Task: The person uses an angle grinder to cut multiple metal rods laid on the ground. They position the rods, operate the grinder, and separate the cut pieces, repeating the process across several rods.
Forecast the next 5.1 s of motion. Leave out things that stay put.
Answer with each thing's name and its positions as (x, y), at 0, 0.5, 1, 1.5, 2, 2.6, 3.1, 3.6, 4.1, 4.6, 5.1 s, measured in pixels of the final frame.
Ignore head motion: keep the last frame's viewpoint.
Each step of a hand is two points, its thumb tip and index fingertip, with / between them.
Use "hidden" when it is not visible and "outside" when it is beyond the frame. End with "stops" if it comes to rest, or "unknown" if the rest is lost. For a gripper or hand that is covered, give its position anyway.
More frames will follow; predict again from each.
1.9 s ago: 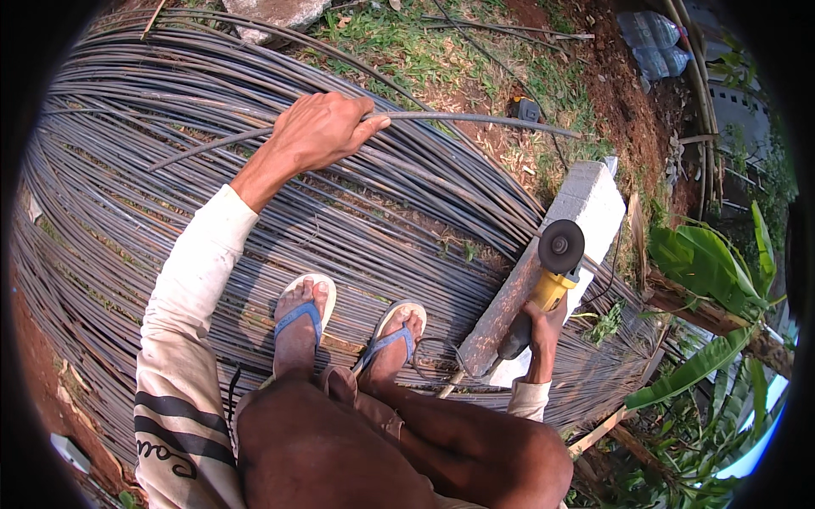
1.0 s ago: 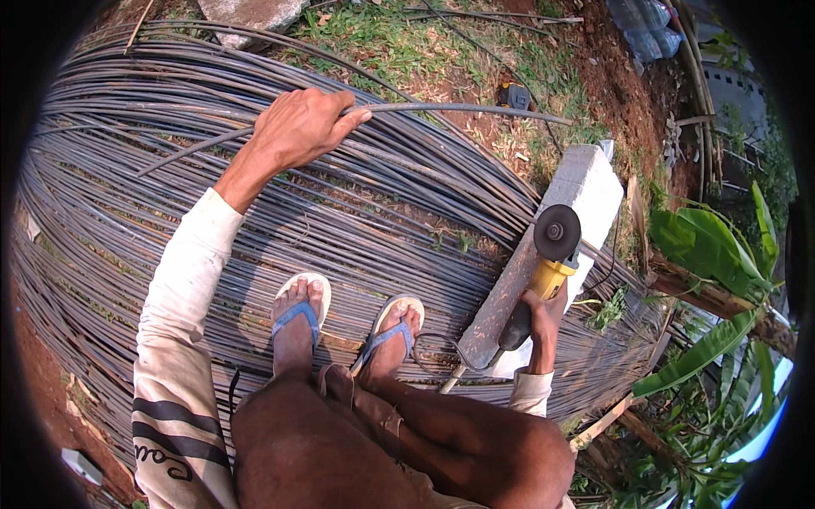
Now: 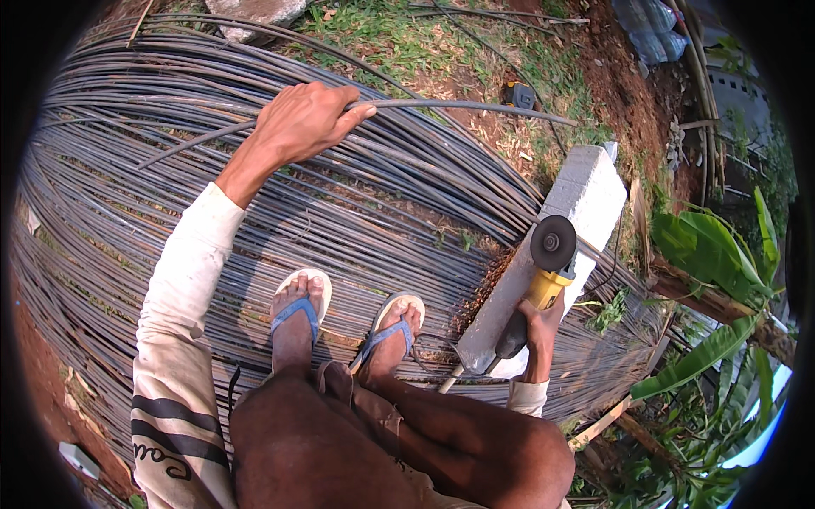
yellow angle grinder: (544, 286) (545, 284) (545, 284) (545, 284) (546, 281) (544, 282) (543, 281) (543, 282) (544, 282) (552, 295) (563, 305)
short steel rod: (354, 106) (354, 106) (354, 106) (354, 105) (354, 105) (355, 106) (355, 105) (356, 105) (357, 105) (355, 126) (360, 138)
left hand: (370, 109)/(339, 110) (369, 111)/(339, 112) (369, 111)/(342, 109) (368, 111)/(340, 110) (371, 109)/(342, 107) (368, 111)/(342, 107) (368, 110)/(344, 104) (368, 110)/(345, 105) (370, 109)/(344, 106) (369, 149)/(317, 127) (360, 155)/(312, 134)
right hand: (520, 301)/(543, 274) (522, 298)/(543, 274) (522, 299)/(543, 272) (522, 299)/(544, 272) (524, 297)/(544, 271) (522, 296)/(542, 272) (521, 298)/(542, 274) (522, 298)/(541, 274) (521, 298)/(541, 274) (527, 304)/(545, 286) (540, 312)/(553, 292)

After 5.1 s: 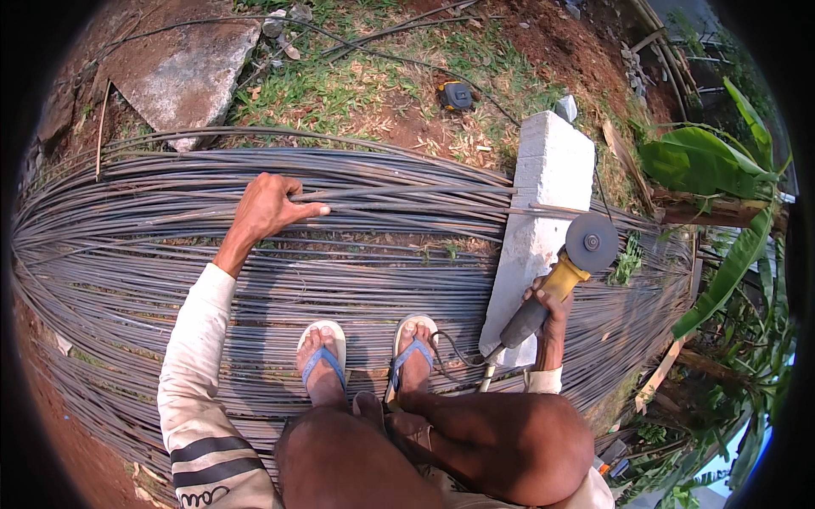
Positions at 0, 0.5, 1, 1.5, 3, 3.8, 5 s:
yellow angle grinder: (563, 277) (566, 276) (571, 283) (567, 293) (585, 305) stops
short steel rod: (318, 197) (307, 187) (298, 190) (316, 178) (118, 125) hidden hidden
long steel rod: hidden hidden hidden hidden (392, 202) (453, 191) (465, 198)
left hand: (324, 212)/(278, 209) (321, 186)/(298, 190) (315, 187)/(289, 190) (324, 209)/(297, 186) (111, 142)/(109, 163) (508, 189)/(505, 187) (516, 204)/(513, 200)
right hand: (541, 293)/(550, 268) (545, 289)/(555, 265) (551, 295)/(559, 279) (548, 304)/(557, 286) (564, 313)/(572, 294) stops

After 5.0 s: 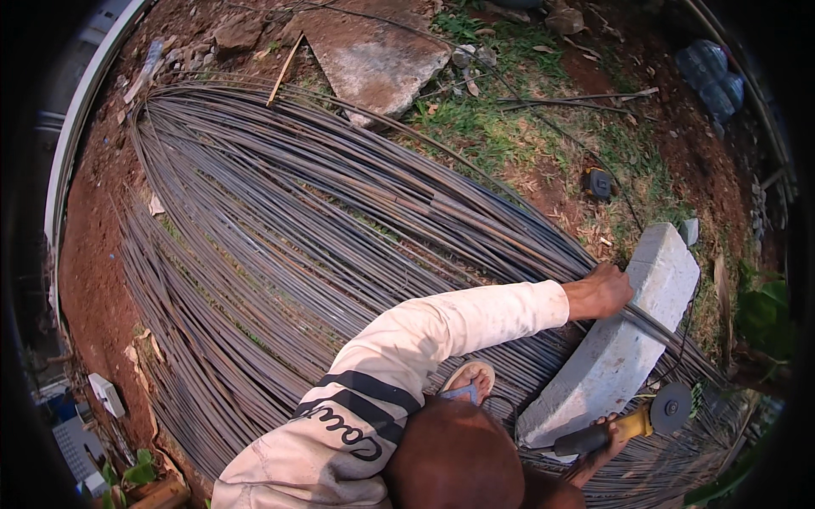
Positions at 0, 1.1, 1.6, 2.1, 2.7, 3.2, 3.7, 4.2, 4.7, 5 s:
yellow angle grinder: (633, 424) (630, 426) (628, 430) (637, 401) (636, 398) (635, 390) (637, 386) (634, 383) (637, 385) (641, 378)
long steel rod: (573, 280) (530, 260) (489, 259) (499, 229) (488, 193) (493, 186) (497, 187) (500, 185) (498, 189) (515, 214)
left hand: (613, 300)/(612, 297) (537, 256)/(519, 243) (482, 239)/(457, 230) (495, 212)/(473, 201) (514, 195)/(490, 190) (519, 199)/(495, 189) (520, 197)/(490, 190) (523, 194)/(496, 188) (519, 195)/(491, 191) (509, 199)/(487, 188)
right hand: (611, 424)/(627, 411) (612, 427)/(620, 420) (609, 433)/(620, 422) (618, 406)/(631, 393) (618, 400)/(638, 384) (612, 394)/(615, 384) (610, 394)/(612, 384) (610, 390)/(611, 382) (611, 382)/(624, 367) (619, 388)/(637, 374)

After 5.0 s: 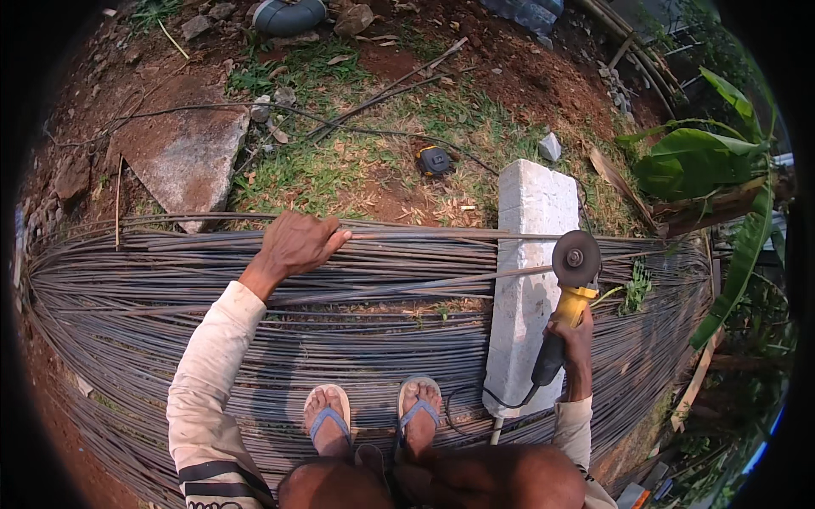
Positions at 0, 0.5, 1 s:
yellow angle grinder: (569, 305) (545, 280) (541, 279)
right hand: (553, 327)/(564, 303) (530, 302)/(542, 270) (528, 300)/(539, 267)

